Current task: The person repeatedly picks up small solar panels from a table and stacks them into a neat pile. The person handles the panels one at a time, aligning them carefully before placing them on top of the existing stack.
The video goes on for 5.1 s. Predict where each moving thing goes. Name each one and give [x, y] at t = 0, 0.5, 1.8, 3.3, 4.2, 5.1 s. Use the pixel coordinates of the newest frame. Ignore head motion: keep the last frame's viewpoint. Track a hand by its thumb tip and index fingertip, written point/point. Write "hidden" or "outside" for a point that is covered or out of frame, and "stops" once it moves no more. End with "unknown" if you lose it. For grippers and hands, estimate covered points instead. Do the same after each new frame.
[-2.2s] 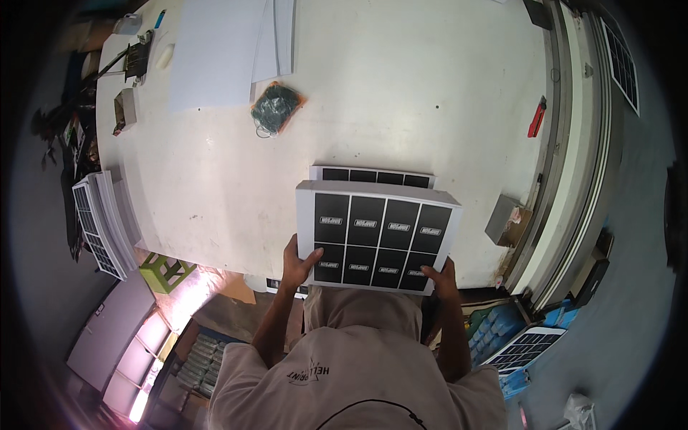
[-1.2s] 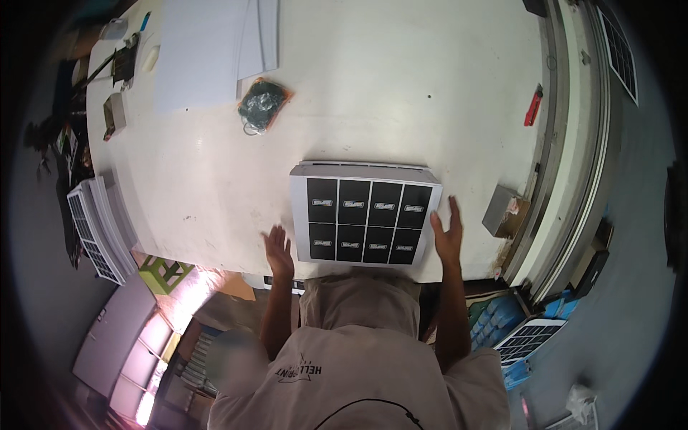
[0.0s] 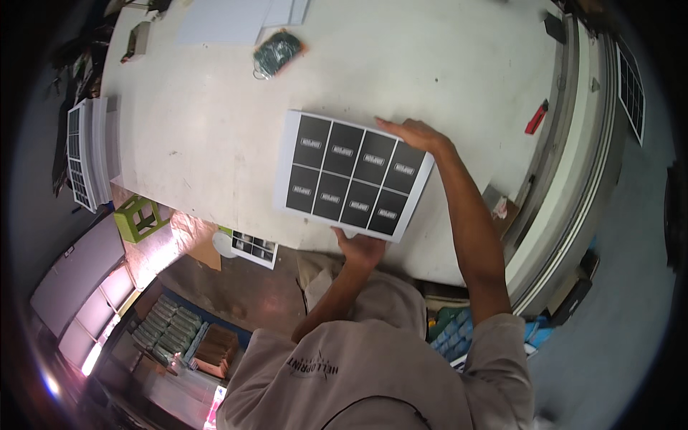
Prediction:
thick stack of folded black-grid sheets: [353, 177] [347, 177] [348, 174] [351, 176] [352, 176] [408, 54]
left hand: [328, 224]/[367, 207] [293, 222]/[331, 198] [298, 164]/[299, 157] [298, 150]/[303, 147] [253, 197]/[292, 193] [296, 83]/[323, 95]
right hand: [379, 119]/[394, 142] [316, 136]/[342, 131] [405, 180]/[411, 178] [401, 178]/[400, 178] [418, 238]/[395, 220] [445, 134]/[421, 128]

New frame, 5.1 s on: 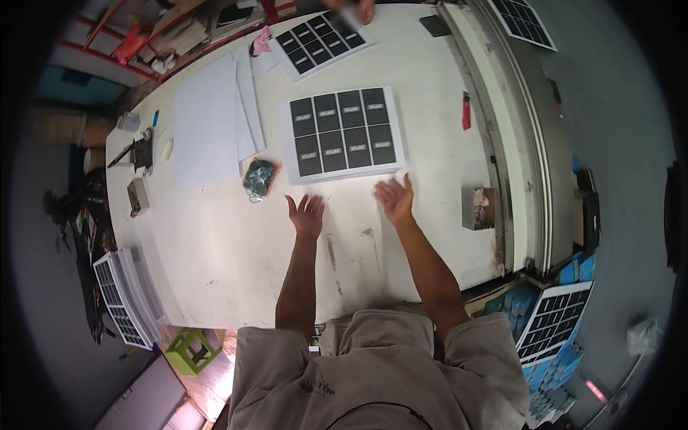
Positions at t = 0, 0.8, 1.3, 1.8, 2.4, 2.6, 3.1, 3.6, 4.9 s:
black-grid printed sheet: [553, 321] [556, 322] [551, 313] [615, 293] [575, 215] [553, 223] [513, 288] [414, 260] [546, 322]
black-grid printed sheet: hidden hidden hidden [556, 333] [556, 333] [538, 326] [537, 327] [594, 317] [491, 219]
black-grid printed sheet: hidden hidden hidden hidden hidden hidden hidden [520, 326] [537, 325]
left hand: [285, 196]/[308, 195] [348, 251]/[346, 250] [397, 250]/[388, 246] [448, 241]/[438, 232] [504, 202]/[502, 204] [477, 214]/[469, 207] [363, 306]/[342, 284] [367, 261]/[327, 254] [415, 232]/[407, 221]
right hand: [407, 174]/[390, 180] [546, 339]/[538, 354] [549, 342]/[542, 336] [598, 330]/[598, 328] [572, 299]/[576, 297] [541, 346]/[533, 366] [534, 344]/[527, 362] [593, 353]/[584, 358] [540, 342]/[531, 361]

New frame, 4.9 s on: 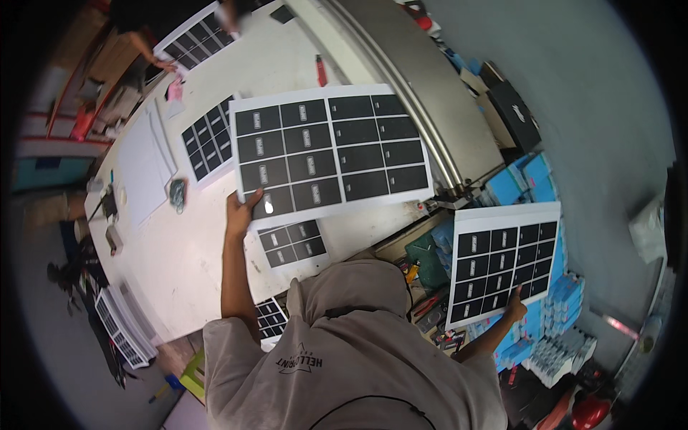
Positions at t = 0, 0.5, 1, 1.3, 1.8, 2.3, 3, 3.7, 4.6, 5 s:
black-grid printed sheet: [328, 153] [266, 225] [276, 213] [276, 213] hidden hidden hidden hidden hidden hidden
black-grid printed sheet: [505, 266] [557, 251] [486, 87] [416, 111] [309, 168] [280, 225] [285, 217] [285, 217] hidden hidden
black-grid printed sheet: hidden [506, 258] [506, 258] [506, 258] [509, 259] [528, 262] [589, 183] [417, 108] [253, 212] [282, 217]
black-grid printed sheet: hidden hidden hidden hidden hidden hidden [510, 264] [510, 227] [553, 200] [566, 108]
left hand: [261, 191]/[257, 185] [251, 251]/[246, 249] [326, 183]/[302, 170] [361, 147]/[359, 148] [250, 214]/[248, 209] [265, 248]/[261, 250] [324, 194]/[291, 179] [353, 134]/[350, 133] [223, 239]/[219, 239] [296, 230]/[256, 226]
right hand: [518, 284]/[517, 309] [580, 295]/[580, 304] [523, 124]/[522, 126] [533, 229]/[544, 237] [520, 282]/[521, 306] [557, 299]/[555, 310] [607, 250]/[606, 259] [531, 236]/[540, 257] [589, 245]/[592, 247] [610, 160]/[612, 169]

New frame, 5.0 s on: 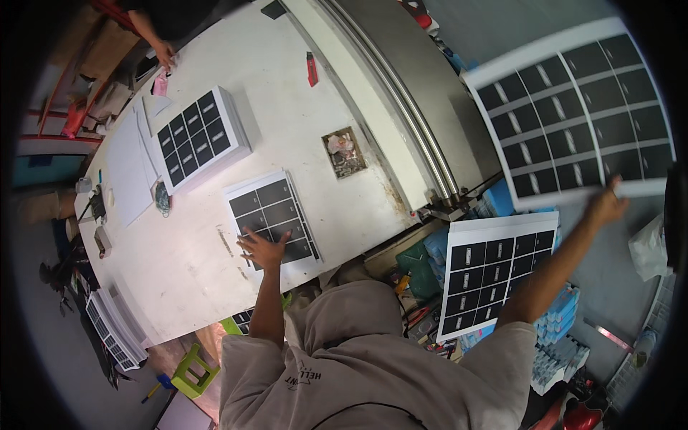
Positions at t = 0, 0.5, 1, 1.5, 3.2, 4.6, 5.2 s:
black-grid printed sheet: [575, 118] [444, 97] [339, 138] [221, 238] [275, 231] hidden hidden
black-grid printed sheet: [495, 275] [495, 275] [500, 275] [530, 269] [532, 70] [220, 233] [276, 215]
black-grid printed sheet: hidden hidden hidden hidden [497, 272] [514, 272] [516, 83]
left hand: [284, 235]/[243, 231] [365, 145]/[349, 140] [267, 169]/[261, 161] [193, 277]/[167, 255] [357, 180]/[344, 165] [208, 274]/[206, 268] [277, 244]/[239, 233]
right hand: [615, 174]/[616, 183] [525, 174]/[538, 179] [523, 292]/[519, 316] [566, 305]/[568, 314] [563, 106]/[568, 114] [542, 297]/[547, 315] [551, 124]/[552, 135]

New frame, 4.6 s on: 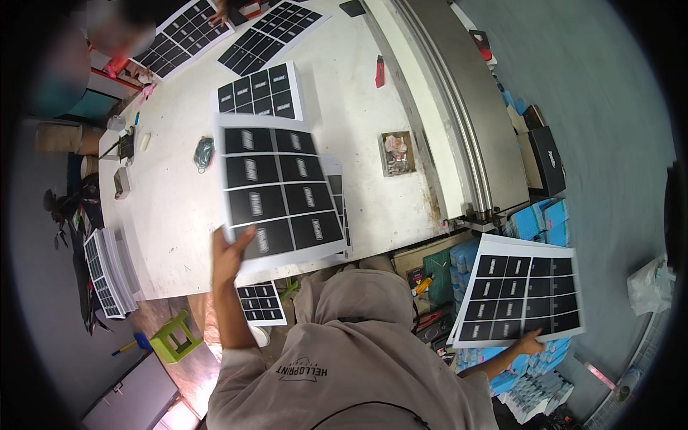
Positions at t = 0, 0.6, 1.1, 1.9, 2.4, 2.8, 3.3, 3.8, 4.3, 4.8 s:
black-grid printed sheet: [279, 191] [317, 196] [319, 193] hidden hidden hidden hidden hidden hidden hidden
black-grid printed sheet: [520, 296] [554, 129] [452, 125] [300, 196] [311, 196] [317, 195] [317, 195] hidden hidden hidden
black-grid printed sheet: hidden [506, 291] [506, 291] [510, 296] [605, 213] [562, 116] [619, 162] [600, 170] [592, 147] [507, 134]
black-grid printed sheet: hidden hidden hidden hidden [590, 220] [519, 146] [445, 137] [305, 180] [304, 211] [301, 210]
left hand: [251, 231]/[248, 224] [309, 225]/[274, 206] [392, 152]/[388, 152] [273, 226]/[267, 218] [327, 209]/[286, 196] [351, 193]/[319, 170] [401, 166]/[397, 163] [251, 212]/[239, 204] [293, 218]/[251, 215] [369, 183]/[342, 161]
right hand: [540, 325]/[541, 344] [575, 171]/[574, 181] [539, 292]/[535, 310] [525, 333]/[517, 348] [621, 277]/[618, 281] [589, 162]/[588, 171] [630, 233]/[622, 233] [621, 236]/[616, 243] [622, 212]/[615, 217] [537, 177]/[539, 179]

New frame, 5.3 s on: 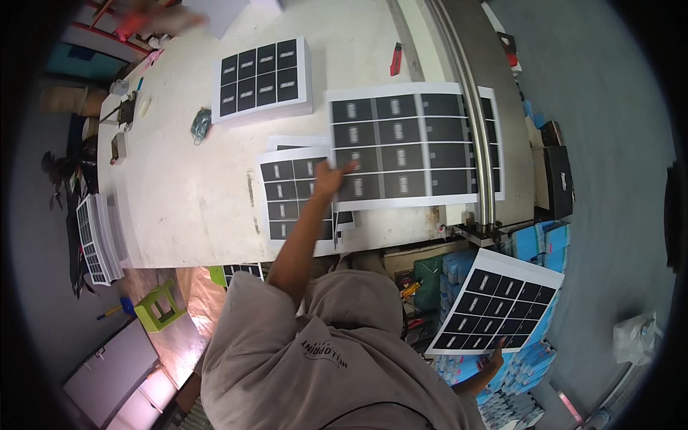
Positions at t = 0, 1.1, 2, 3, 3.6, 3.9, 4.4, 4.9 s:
black-grid printed sheet: [414, 146] [300, 192] [302, 194] hidden hidden hidden hidden hidden
black-grid printed sheet: [497, 304] [603, 212] [409, 148] [306, 195] [296, 198] [296, 198] hidden hidden
black-grid printed sheet: hidden [497, 310] [494, 313] [584, 186] [449, 157] [390, 153] [273, 191] [292, 188]
black-grid printed sheet: hidden hidden hidden [492, 309] [492, 309] [495, 305] [523, 320] [606, 190]
left hand: [355, 165]/[334, 166] [320, 190]/[285, 171] [340, 161]/[337, 157] [318, 198]/[282, 180] [390, 168]/[385, 170] [318, 173]/[316, 173] [242, 203]/[245, 204] [312, 198]/[271, 183]
right hand: [501, 337]/[489, 355] [604, 266]/[596, 279] [497, 335]/[486, 356] [598, 238]/[591, 249] [506, 333]/[499, 357] [502, 325]/[495, 342] [534, 362]/[527, 371] [614, 255]/[611, 265]

